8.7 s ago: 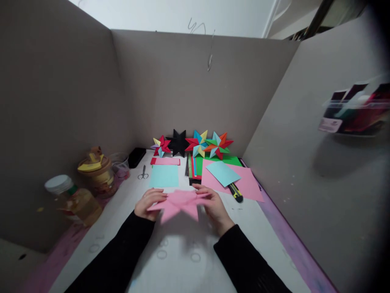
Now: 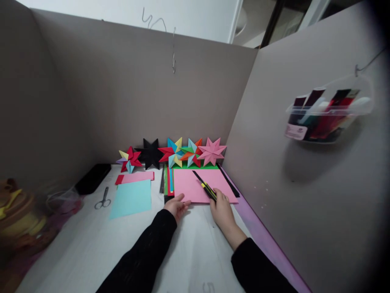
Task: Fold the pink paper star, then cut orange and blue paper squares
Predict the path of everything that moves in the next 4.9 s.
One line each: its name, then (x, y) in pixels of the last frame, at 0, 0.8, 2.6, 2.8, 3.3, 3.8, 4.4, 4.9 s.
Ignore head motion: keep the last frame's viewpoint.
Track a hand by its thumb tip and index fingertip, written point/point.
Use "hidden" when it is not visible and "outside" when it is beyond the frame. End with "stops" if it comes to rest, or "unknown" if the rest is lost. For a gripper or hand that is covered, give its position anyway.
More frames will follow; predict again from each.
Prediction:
yellow and black utility knife: (207, 189) (256, 226) (265, 250) stops
left hand: (185, 206)/(183, 196) (191, 203)/(188, 201) (177, 194)/(174, 190) (174, 195)/(176, 193) (168, 195)/(169, 191) (171, 195)/(176, 190) (163, 195)/(166, 186) (165, 198)/(162, 180)
right hand: (213, 200)/(213, 189) (250, 229)/(254, 220) (197, 205)/(188, 198) (200, 194)/(192, 190) (195, 195)/(191, 192) (193, 200)/(187, 197) (193, 201)/(186, 194) (191, 203)/(185, 194)

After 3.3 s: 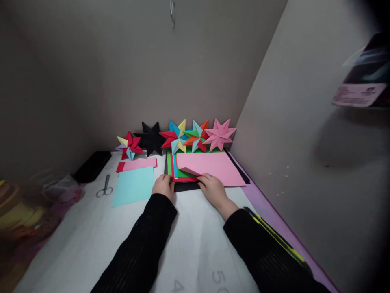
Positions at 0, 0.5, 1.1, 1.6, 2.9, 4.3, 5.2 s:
left hand: (172, 181)/(172, 178) (175, 182)/(180, 177) (166, 182)/(169, 173) (168, 185)/(164, 166) (170, 186)/(174, 174) (167, 188)/(166, 168) unknown
right hand: (200, 182)/(195, 178) (199, 186)/(192, 183) (199, 188)/(191, 180) (196, 189)/(190, 180) (200, 189)/(190, 183) stops

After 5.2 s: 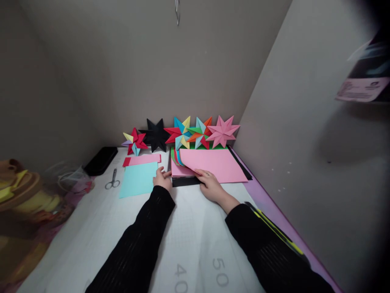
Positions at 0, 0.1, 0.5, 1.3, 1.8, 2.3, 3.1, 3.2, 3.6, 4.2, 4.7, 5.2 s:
right hand: (203, 185)/(193, 178) (203, 185)/(193, 178) (203, 185)/(192, 177) (200, 185)/(190, 177) (200, 184)/(190, 177) (199, 185)/(190, 177) (199, 185)/(190, 178) (200, 185)/(190, 178) (199, 184)/(190, 176) (200, 185)/(190, 176) (199, 183)/(191, 173) (199, 180)/(191, 170)

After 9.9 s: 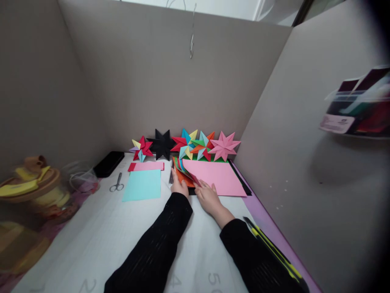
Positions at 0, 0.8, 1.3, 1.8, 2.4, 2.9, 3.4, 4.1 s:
orange paper sheet: (184, 179) (180, 182) (171, 199) (136, 266) (162, 214) (150, 220) (149, 213) (133, 225)
orange paper sheet: hidden (180, 182) (168, 175) (131, 153) (162, 214) (150, 220) (149, 213) (148, 214)
left hand: (183, 181)/(171, 169) (177, 194)/(164, 182) unknown
right hand: (196, 188)/(192, 184) (197, 184)/(193, 181) (195, 187)/(191, 187) (194, 246)/(155, 217) unknown

